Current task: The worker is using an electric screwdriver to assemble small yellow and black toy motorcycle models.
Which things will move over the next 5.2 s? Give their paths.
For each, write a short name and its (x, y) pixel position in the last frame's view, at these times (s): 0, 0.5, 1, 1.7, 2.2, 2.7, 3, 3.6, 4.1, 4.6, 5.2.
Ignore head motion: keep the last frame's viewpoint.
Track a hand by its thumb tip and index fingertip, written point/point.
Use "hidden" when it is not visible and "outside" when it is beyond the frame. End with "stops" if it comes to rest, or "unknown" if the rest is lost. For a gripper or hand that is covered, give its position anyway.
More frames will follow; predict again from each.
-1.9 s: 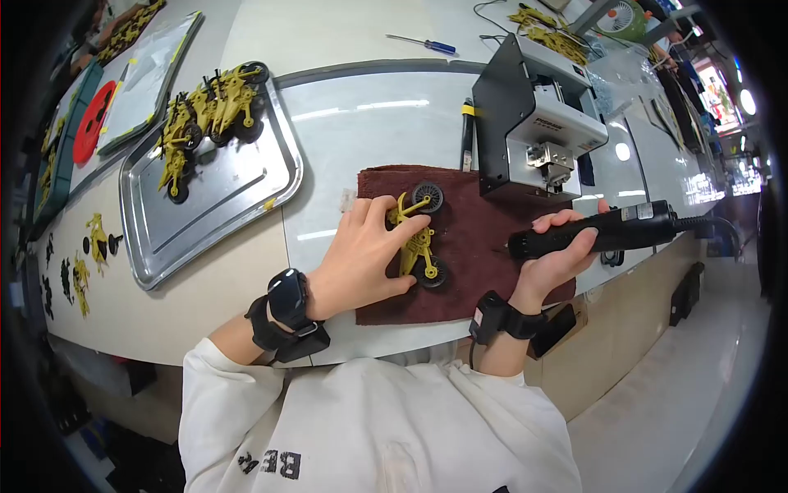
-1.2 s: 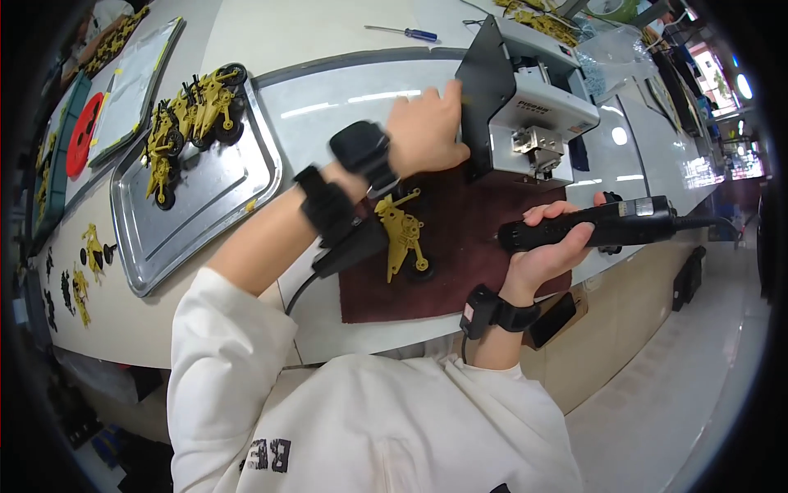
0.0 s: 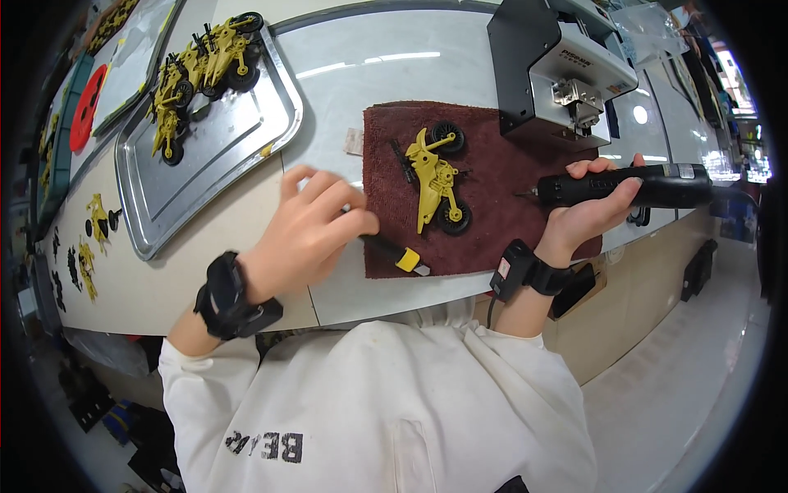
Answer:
black electric screwdriver: (622, 186) (621, 186) (622, 184) (706, 170) (679, 204) (608, 217) (597, 201) (712, 140) (623, 199) (594, 146) (566, 111)
black and yellow utility knife: (379, 243) (394, 205) (399, 207) (410, 212) hidden hidden hidden hidden hidden hidden hidden
left hand: (327, 229)/(362, 224) (363, 186)/(392, 165) (398, 227)/(411, 192) (439, 235)/(445, 149) (437, 239)/(452, 175) (432, 240)/(452, 191) (430, 242)/(451, 189) stops
right hand: (639, 180)/(634, 155) (642, 180)/(634, 154) (639, 180)/(633, 151) (747, 205)/(726, 135) (714, 263)/(699, 140) (602, 286)/(600, 138) (565, 237)/(568, 141) (737, 133)/(721, 98) (633, 262)/(627, 109) (593, 169)/(580, 78) (533, 133)/(538, 68)

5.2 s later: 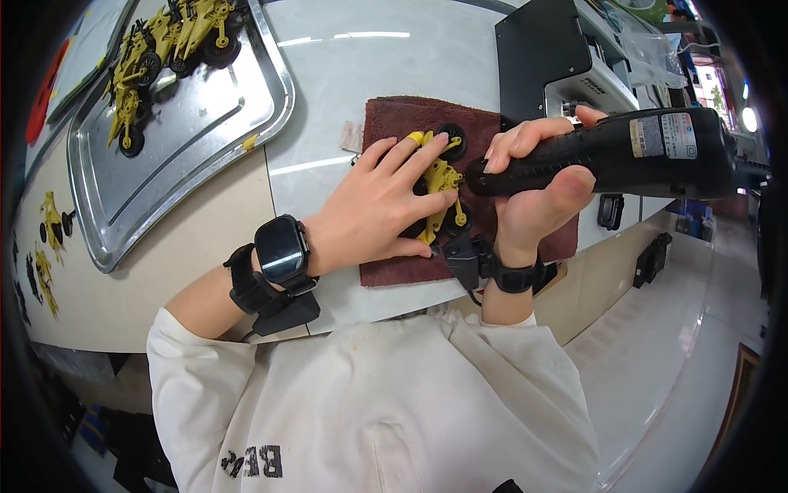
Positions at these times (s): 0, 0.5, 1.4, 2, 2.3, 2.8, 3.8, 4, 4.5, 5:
black electric screwdriver: (603, 157) (693, 173) (647, 216) (587, 114) (589, 117) (689, 143) (610, 113) (620, 131) (612, 127) (595, 101)
right hand: (587, 184)/(571, 98) (735, 205)/(717, 143) (676, 282)/(663, 134) (563, 163)/(544, 61) (548, 166)/(533, 68) (712, 144)/(698, 121) (624, 135)/(596, 61) (641, 155)/(604, 66) (639, 156)/(597, 69) (586, 112)/(568, 52)

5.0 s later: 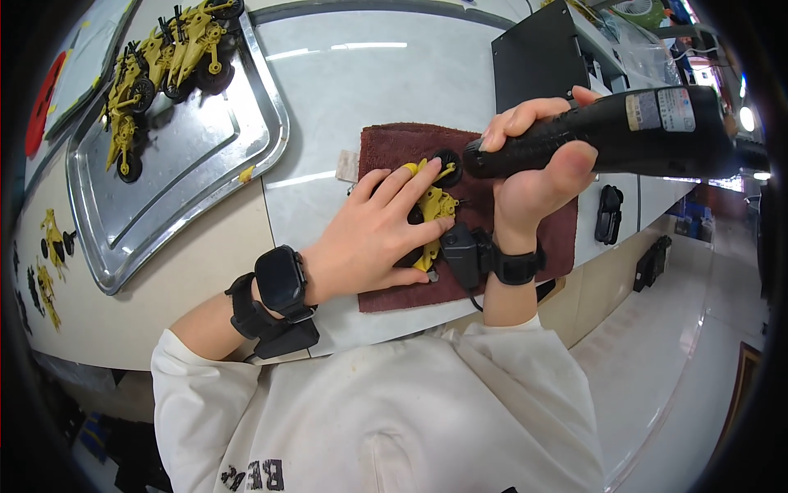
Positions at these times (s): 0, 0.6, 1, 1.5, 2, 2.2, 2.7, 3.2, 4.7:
black electric screwdriver: (597, 136) (599, 117) (600, 130) (604, 145) (592, 109) (594, 125) (595, 132) (599, 161) (582, 141)
left hand: (422, 276)/(449, 224) (422, 275)/(448, 222) (423, 275)/(449, 222) (424, 275)/(450, 224) (420, 262)/(441, 226) (418, 261)/(437, 229) (429, 273)/(438, 229) (430, 272)/(442, 224) (445, 175)/(435, 170)
right hand: (588, 154)/(570, 80) (578, 139)/(570, 68) (592, 146)/(594, 69) (615, 164)/(601, 81) (589, 119)/(587, 54) (602, 146)/(582, 63) (581, 141)/(584, 74) (623, 180)/(607, 96) (621, 154)/(596, 89)

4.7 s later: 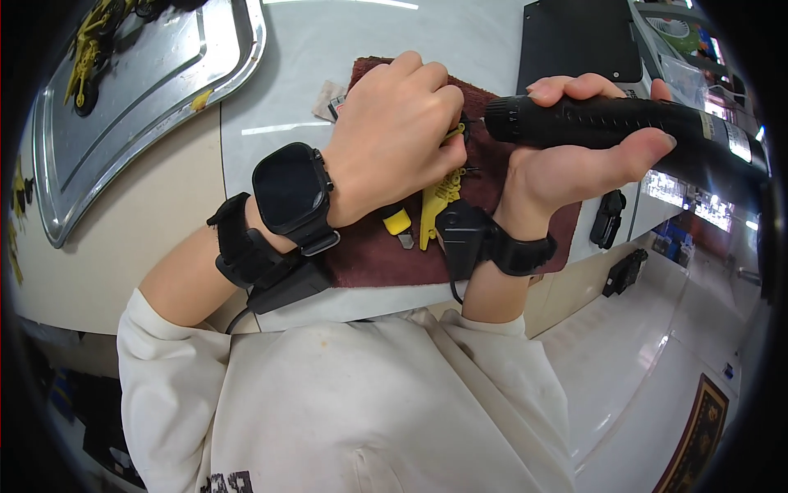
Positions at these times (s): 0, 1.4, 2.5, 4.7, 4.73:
black electric screwdriver: (628, 129) (624, 119) (640, 147) (647, 147) (647, 148)
right hand: (681, 158)/(647, 79) (671, 134)/(634, 66) (706, 198)/(665, 81) (699, 184)/(657, 70) (698, 196)/(660, 76)

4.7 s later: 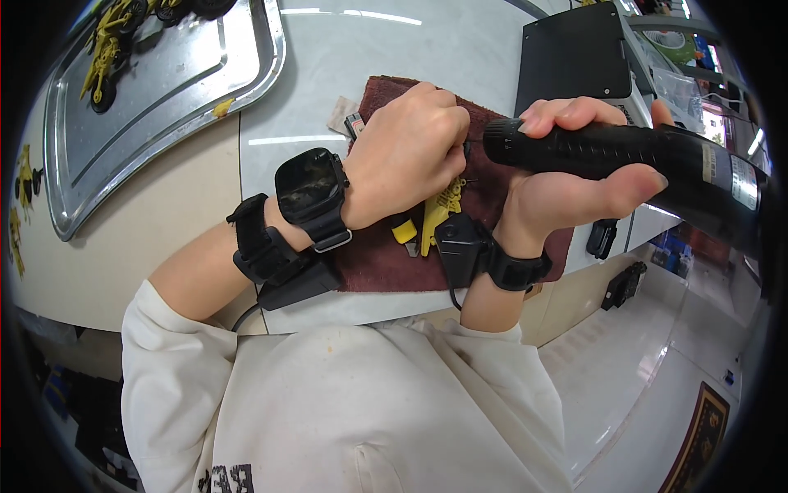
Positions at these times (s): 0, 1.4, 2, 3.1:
black electric screwdriver: (630, 157) (610, 117) (598, 169) (585, 174)
left hand: (453, 148)/(448, 139) (441, 147)/(450, 99) (411, 227)/(437, 182) (450, 156)/(447, 137)
right hand: (676, 194)/(645, 90) (662, 129)/(630, 62) (667, 205)/(673, 132) (655, 204)/(657, 148)

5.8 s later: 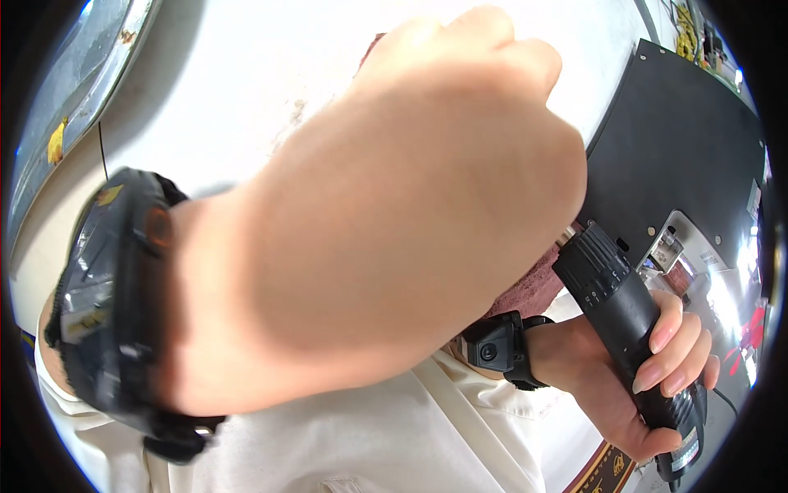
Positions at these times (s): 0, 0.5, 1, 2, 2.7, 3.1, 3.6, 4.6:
black electric screwdriver: (634, 333) (638, 339) (631, 364) (640, 367) (626, 383) (652, 347) (644, 442) (596, 449)
left hand: (491, 226)/(516, 218) (518, 213)/(542, 207) unknown
right hand: (658, 448)/(703, 377) (664, 452)/(705, 384) outside/(711, 429) unknown

